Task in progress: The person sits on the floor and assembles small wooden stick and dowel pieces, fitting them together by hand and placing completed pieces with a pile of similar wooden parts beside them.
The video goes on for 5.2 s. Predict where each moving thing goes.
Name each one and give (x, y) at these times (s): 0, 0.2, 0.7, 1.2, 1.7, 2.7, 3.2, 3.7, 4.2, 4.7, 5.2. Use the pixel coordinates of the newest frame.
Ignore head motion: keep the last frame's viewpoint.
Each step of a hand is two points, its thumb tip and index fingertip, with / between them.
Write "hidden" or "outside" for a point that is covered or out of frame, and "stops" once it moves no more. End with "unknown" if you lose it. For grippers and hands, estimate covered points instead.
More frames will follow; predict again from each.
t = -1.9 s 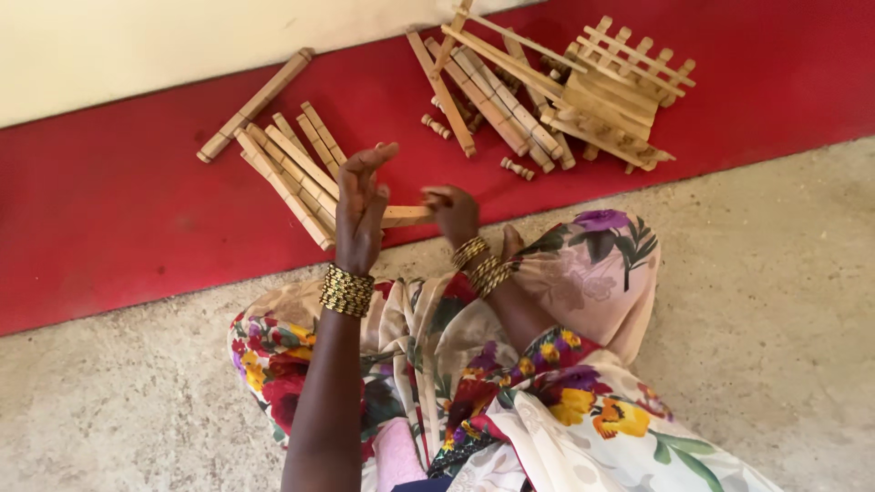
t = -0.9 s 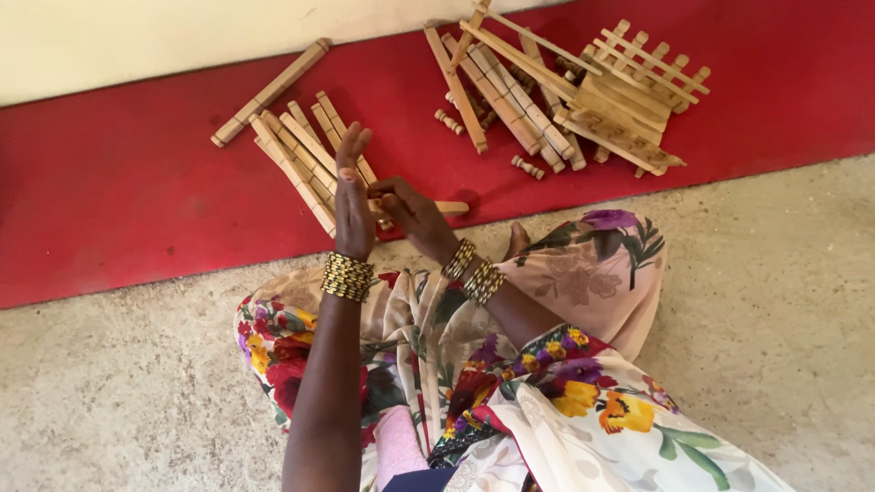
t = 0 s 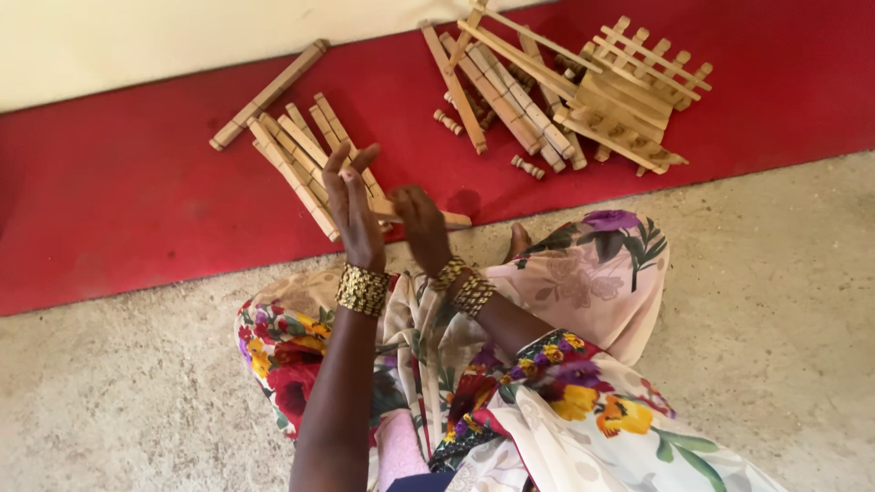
grooved wooden stick: (407, 213) (411, 213) (408, 214) (395, 203) (393, 206) (386, 208) (393, 209) (399, 209) (403, 207) (412, 210) (398, 202)
small orange-brown polishing rag: (446, 213) (458, 214) (440, 207) (417, 198) (426, 199) (442, 202) (366, 197) (419, 177) (399, 167) (413, 175) (419, 207)
left hand: (344, 168)/(344, 143) (356, 167)/(349, 142) (343, 170)/(346, 142) (343, 157)/(346, 139) (325, 167)/(325, 123) (307, 166)/(316, 148) (324, 169)/(341, 148) (363, 166)/(372, 154) (383, 167)/(381, 160) (402, 177)/(401, 169) (346, 157)/(382, 153)
right hand: (410, 199)/(406, 192) (434, 207)/(435, 202) (406, 193)/(397, 196) (422, 178)/(410, 185) (401, 195)/(396, 188) (422, 184)/(424, 186) (377, 181)/(368, 187) (441, 137)/(417, 138) (406, 174)/(393, 147) (421, 164)/(415, 152) (414, 199)/(411, 187)

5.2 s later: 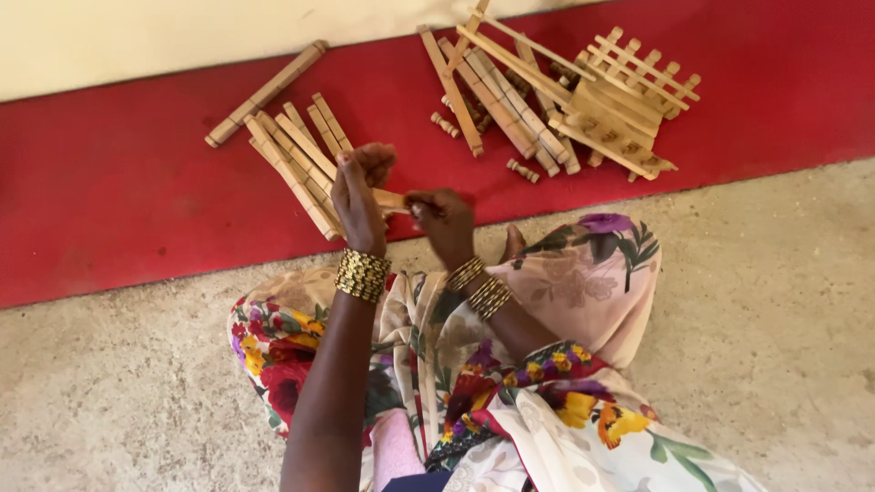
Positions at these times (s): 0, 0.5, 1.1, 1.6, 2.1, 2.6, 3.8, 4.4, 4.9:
small orange-brown polishing rag: (416, 208) (444, 207) (399, 187) (415, 181) (421, 181) (401, 187) (387, 200) (456, 209) (386, 203)
left hand: (345, 156)/(379, 153) (369, 181)/(381, 154) (347, 161)/(370, 134) (365, 163)/(389, 174) (383, 159)/(406, 178) (349, 164)/(404, 135) (353, 163)/(366, 155) (342, 166)/(353, 156) (365, 154)/(377, 140)
right hand: (410, 200)/(407, 188) (435, 198)/(424, 196) (418, 183)/(409, 177) (424, 185)/(414, 168) (426, 178)/(418, 163) (411, 187)/(406, 168) (410, 201)/(406, 184) (450, 205)/(444, 202) (388, 212)/(382, 179)

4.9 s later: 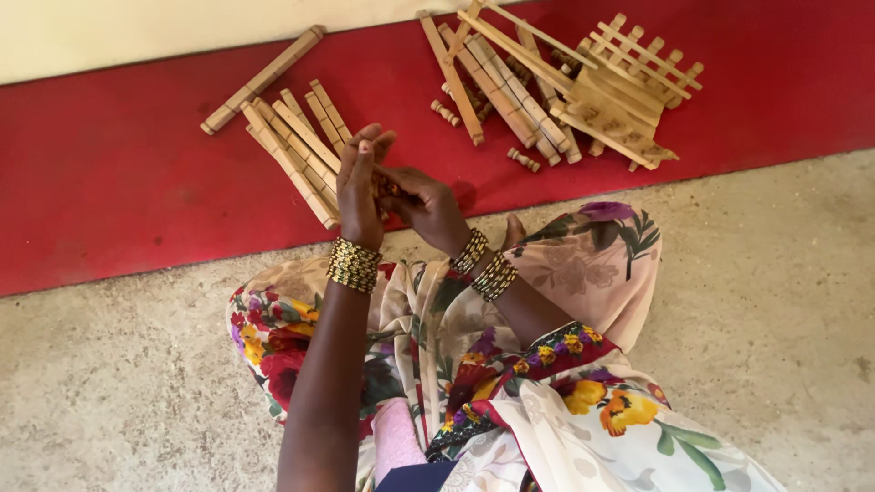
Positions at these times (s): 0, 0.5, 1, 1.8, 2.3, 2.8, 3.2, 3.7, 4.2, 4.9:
grooved wooden stick: (396, 195) (403, 194) (393, 196) (395, 202) (395, 200) (388, 209) (392, 173) (380, 197) (381, 207) (390, 207)
small orange-brown polishing rag: (386, 191) (390, 190) (422, 199) (461, 212) (383, 193) (404, 202) (403, 178) (390, 189) (415, 201) (443, 210)
left hand: (365, 142)/(377, 128) (350, 149)/(384, 164) (332, 157)/(358, 150) (331, 170)/(322, 156) (338, 157)/(335, 140) (330, 164)/(323, 144) (343, 148)/(354, 124) (344, 158)/(360, 158) (329, 172)/(338, 155) (330, 152)/(338, 145)
right hand: (388, 201)/(381, 167) (410, 190)/(407, 162) (423, 201)/(419, 187) (459, 201)/(460, 197) (402, 194)/(404, 182) (412, 206)/(408, 195) (390, 190)/(397, 167) (391, 194)/(387, 179) (411, 197)/(410, 192) (433, 211)/(428, 204)

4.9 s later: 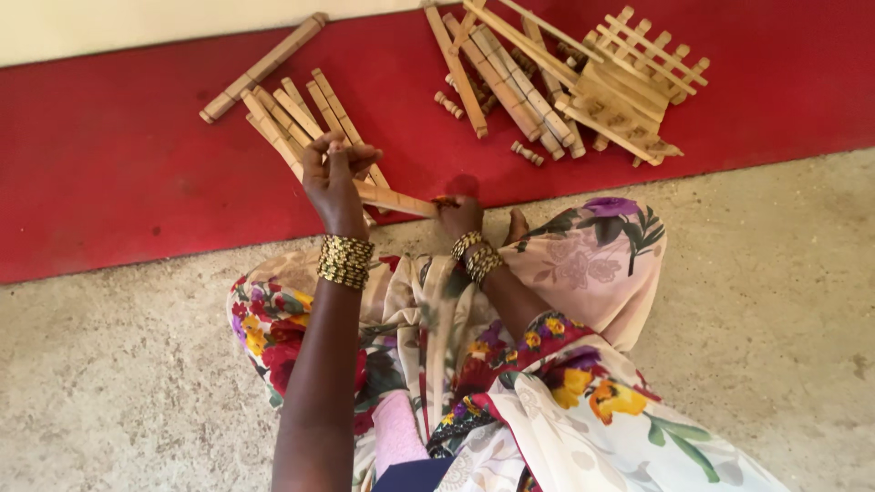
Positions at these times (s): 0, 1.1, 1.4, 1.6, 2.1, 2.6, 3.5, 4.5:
grooved wooden stick: (392, 200) (393, 202) (393, 203) (400, 201) (386, 189) (394, 194) (406, 192) (402, 176)
small orange-brown polishing rag: (444, 204) (395, 164) (434, 204) (440, 202) (380, 178) (450, 192) (445, 190) hidden
left hand: (333, 143)/(341, 136) (366, 134)/(395, 128) (341, 143)/(354, 144) (337, 147)/(360, 142) (355, 145)/(367, 138) (343, 144)/(348, 138) (336, 142)/(377, 139) (354, 147)/(391, 106)
right hand: (434, 205)/(429, 198) (405, 174)/(400, 167) (432, 193)/(429, 190) (441, 194)/(431, 186) (403, 178)/(394, 170) (432, 195)/(433, 192) (436, 189)/(431, 182) (399, 171)/(393, 163)

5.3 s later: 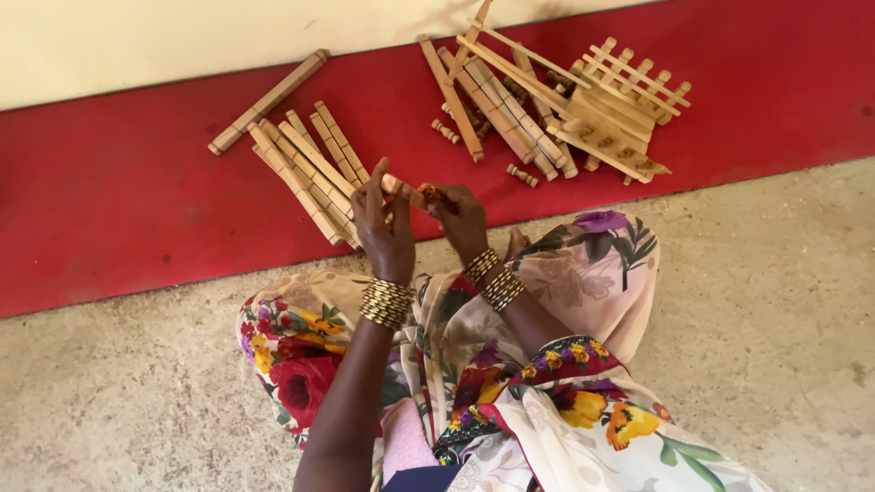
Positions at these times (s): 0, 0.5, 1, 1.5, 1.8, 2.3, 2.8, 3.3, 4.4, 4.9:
grooved wooden stick: (413, 195) (398, 175) (389, 179) (385, 167) (389, 166) (391, 174) (390, 170) (399, 182) (399, 182) (407, 169)
small orange-brown polishing rag: (429, 194) (403, 165) (396, 171) (401, 169) (406, 164) (428, 180) (376, 171) (434, 185) (430, 185) (397, 161)
left hand: (399, 189)/(384, 161) (388, 174)/(381, 151) (384, 180)/(376, 159) (365, 166)/(353, 143) (370, 164)/(359, 141) (360, 165)/(348, 155) (370, 162)/(366, 143) (373, 181)/(363, 169) (367, 179)/(359, 167) (403, 174)/(392, 144)
right hand: (427, 198)/(424, 186) (406, 167)/(402, 150) (405, 176)/(404, 165) (411, 170)/(406, 163) (406, 161)/(398, 158) (428, 173)/(426, 164) (410, 177)/(409, 167) (424, 184)/(420, 180) (418, 185)/(415, 181) (409, 165)/(404, 150)

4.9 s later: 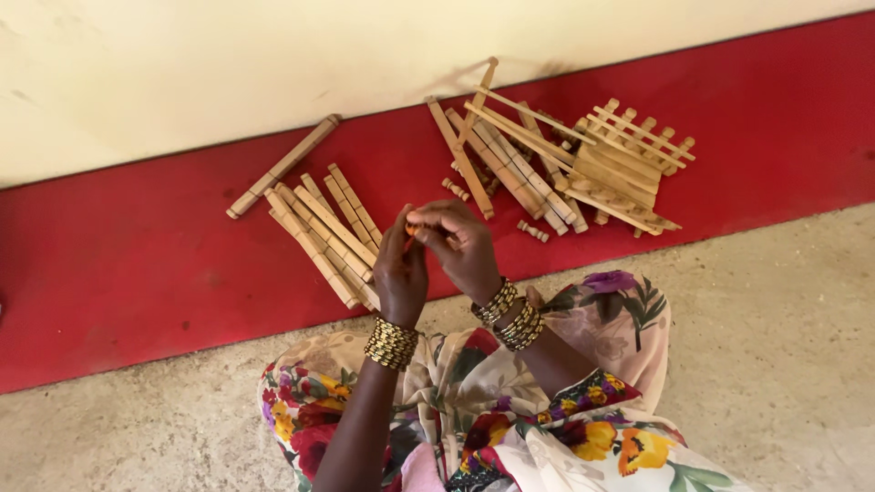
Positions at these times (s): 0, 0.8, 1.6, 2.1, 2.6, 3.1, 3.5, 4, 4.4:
grooved wooden stick: (421, 234) (430, 246) (425, 247) (424, 241) (421, 235) (429, 234) (438, 249) (428, 238) (432, 243)
small orange-brown polishing rag: (412, 228) (465, 243) (464, 243) (431, 227) (412, 220) (437, 229) (470, 252) (431, 227) (454, 242)
left hand: (417, 238)/(406, 211) (409, 242)/(401, 222) (393, 238)/(388, 214) (403, 225)/(392, 206) (405, 229)/(399, 206) (418, 232)/(414, 215) (409, 235)/(404, 221) (417, 231)/(409, 212) (411, 230)/(403, 213)
right hand: (423, 231)/(418, 218) (449, 237)/(447, 236) (456, 241)/(452, 241) (438, 226)/(432, 218) (434, 235)/(432, 222) (451, 239)/(446, 231) (458, 243)/(455, 248) (445, 233)/(440, 227) (448, 235)/(442, 235)

